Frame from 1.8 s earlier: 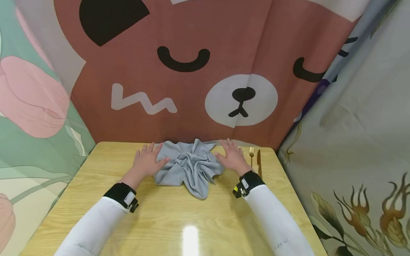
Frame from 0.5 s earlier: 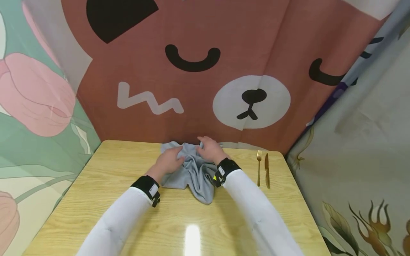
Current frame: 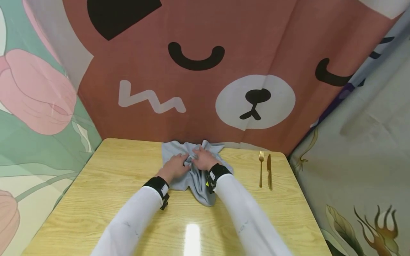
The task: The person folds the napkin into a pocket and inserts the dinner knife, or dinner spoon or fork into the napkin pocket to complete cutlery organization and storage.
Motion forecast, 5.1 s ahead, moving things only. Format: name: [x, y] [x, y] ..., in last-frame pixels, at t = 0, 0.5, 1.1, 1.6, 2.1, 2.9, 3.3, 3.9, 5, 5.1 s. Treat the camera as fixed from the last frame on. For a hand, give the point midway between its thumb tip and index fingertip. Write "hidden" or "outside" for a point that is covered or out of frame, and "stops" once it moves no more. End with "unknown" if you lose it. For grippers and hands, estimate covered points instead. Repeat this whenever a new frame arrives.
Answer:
light gray cloth napkin: [193, 168] [193, 172] [195, 176] [199, 182] [201, 184] stops
left hand: [191, 161] [191, 165] [193, 172] [196, 180] [195, 179] unknown
right hand: [194, 155] [195, 164] [197, 169] [201, 176] [209, 176] [217, 175] [225, 165] [232, 160] [232, 165] [233, 165]

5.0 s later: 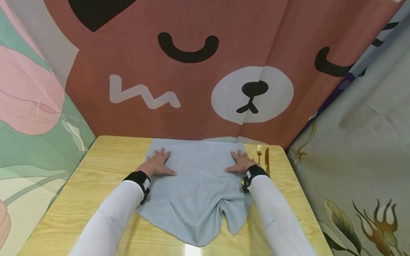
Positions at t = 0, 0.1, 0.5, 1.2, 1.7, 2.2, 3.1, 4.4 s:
left hand: [175, 162] [176, 161] [171, 173] [165, 188] [166, 192] [161, 213] [159, 216] unknown
right hand: [230, 161] [231, 161] [227, 166] [232, 198] unknown

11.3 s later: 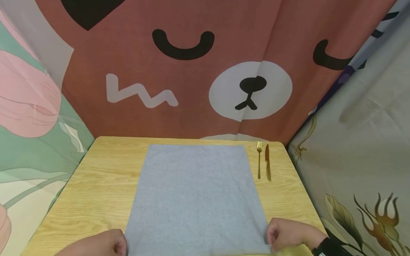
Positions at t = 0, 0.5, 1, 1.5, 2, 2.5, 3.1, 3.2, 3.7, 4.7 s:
right hand: [276, 251] outside [268, 249] [258, 239] [260, 229] [271, 158] [257, 140] [254, 140] [249, 145] [242, 143]

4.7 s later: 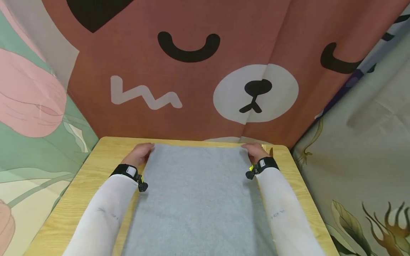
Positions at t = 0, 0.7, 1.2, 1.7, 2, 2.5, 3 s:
light gray cloth napkin: [199, 198] [200, 196] [200, 194] [201, 187] [201, 178] [200, 168] hidden
left hand: [155, 145] [158, 146] [158, 138] [153, 128] [150, 122] [147, 115] unknown
right hand: [246, 145] [246, 147] [248, 140] [254, 131] [256, 124] [258, 116] unknown

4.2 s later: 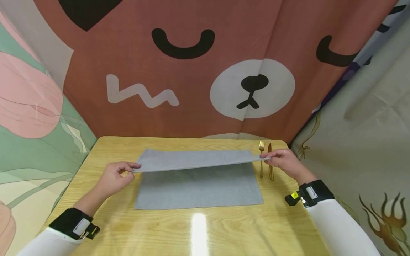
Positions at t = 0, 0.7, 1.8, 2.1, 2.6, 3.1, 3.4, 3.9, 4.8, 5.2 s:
left hand: [134, 176] [138, 207] [138, 211] [141, 211] [140, 209] [146, 194] [157, 182] [185, 169] [167, 165] [163, 165]
right hand: [267, 161] [265, 186] [264, 205] [262, 205] [262, 204] [253, 189] [236, 176] [201, 167] [230, 160] [240, 159]

